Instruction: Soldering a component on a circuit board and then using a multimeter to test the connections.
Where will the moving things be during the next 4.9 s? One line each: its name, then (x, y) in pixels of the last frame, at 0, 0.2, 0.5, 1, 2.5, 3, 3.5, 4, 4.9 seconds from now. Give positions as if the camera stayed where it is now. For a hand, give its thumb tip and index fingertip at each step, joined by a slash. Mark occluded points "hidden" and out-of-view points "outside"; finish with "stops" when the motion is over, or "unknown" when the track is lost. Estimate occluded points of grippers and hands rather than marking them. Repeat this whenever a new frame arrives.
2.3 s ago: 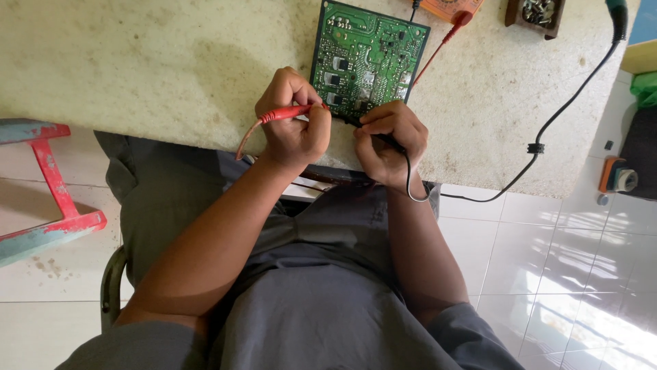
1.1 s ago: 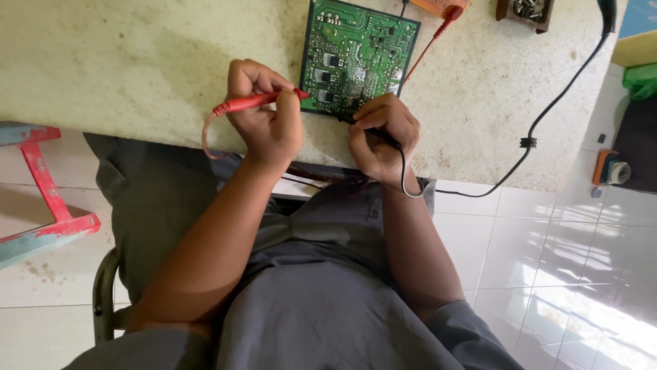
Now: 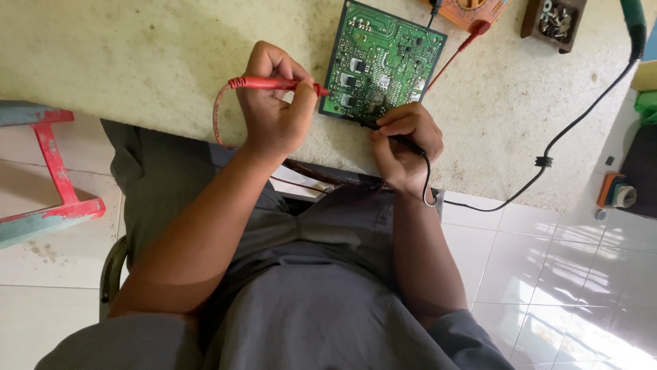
red multimeter probe: (277, 84) (277, 84) (277, 83) (278, 84) (284, 86) (282, 90) (283, 92) (285, 94) (287, 96)
left hand: (303, 81)/(292, 83) (304, 80)/(293, 82) (302, 81)/(294, 83) (302, 81)/(293, 83) (311, 83)/(298, 87) (307, 88)/(297, 91) (307, 89)/(297, 90) (309, 89)/(298, 92) (311, 92)/(301, 95)

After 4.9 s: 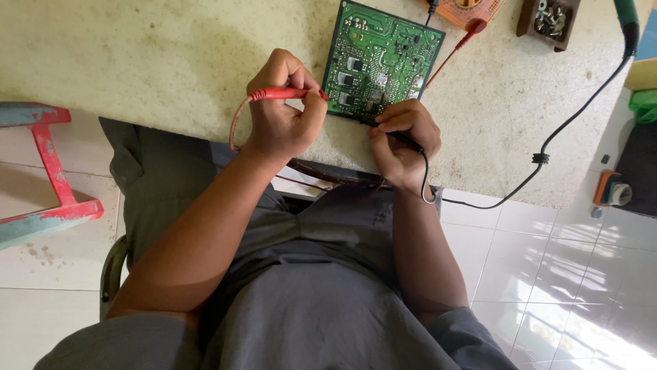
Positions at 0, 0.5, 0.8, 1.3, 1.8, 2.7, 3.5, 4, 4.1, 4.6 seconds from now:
right hand: (376, 125)/(383, 136) (396, 123)/(398, 135) (395, 122)/(398, 132) (392, 121)/(395, 131) (394, 120)/(395, 132) (388, 120)/(392, 132) stops

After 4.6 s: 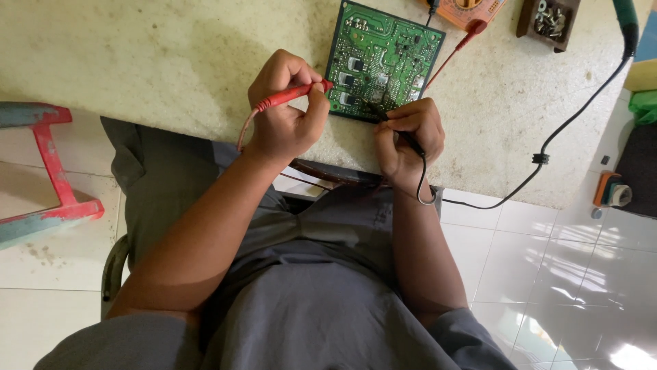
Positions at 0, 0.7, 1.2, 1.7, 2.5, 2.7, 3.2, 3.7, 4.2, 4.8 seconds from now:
black multimeter probe: (395, 126) (405, 133) stops
right hand: (388, 121)/(393, 131) (396, 128)/(403, 139) stops

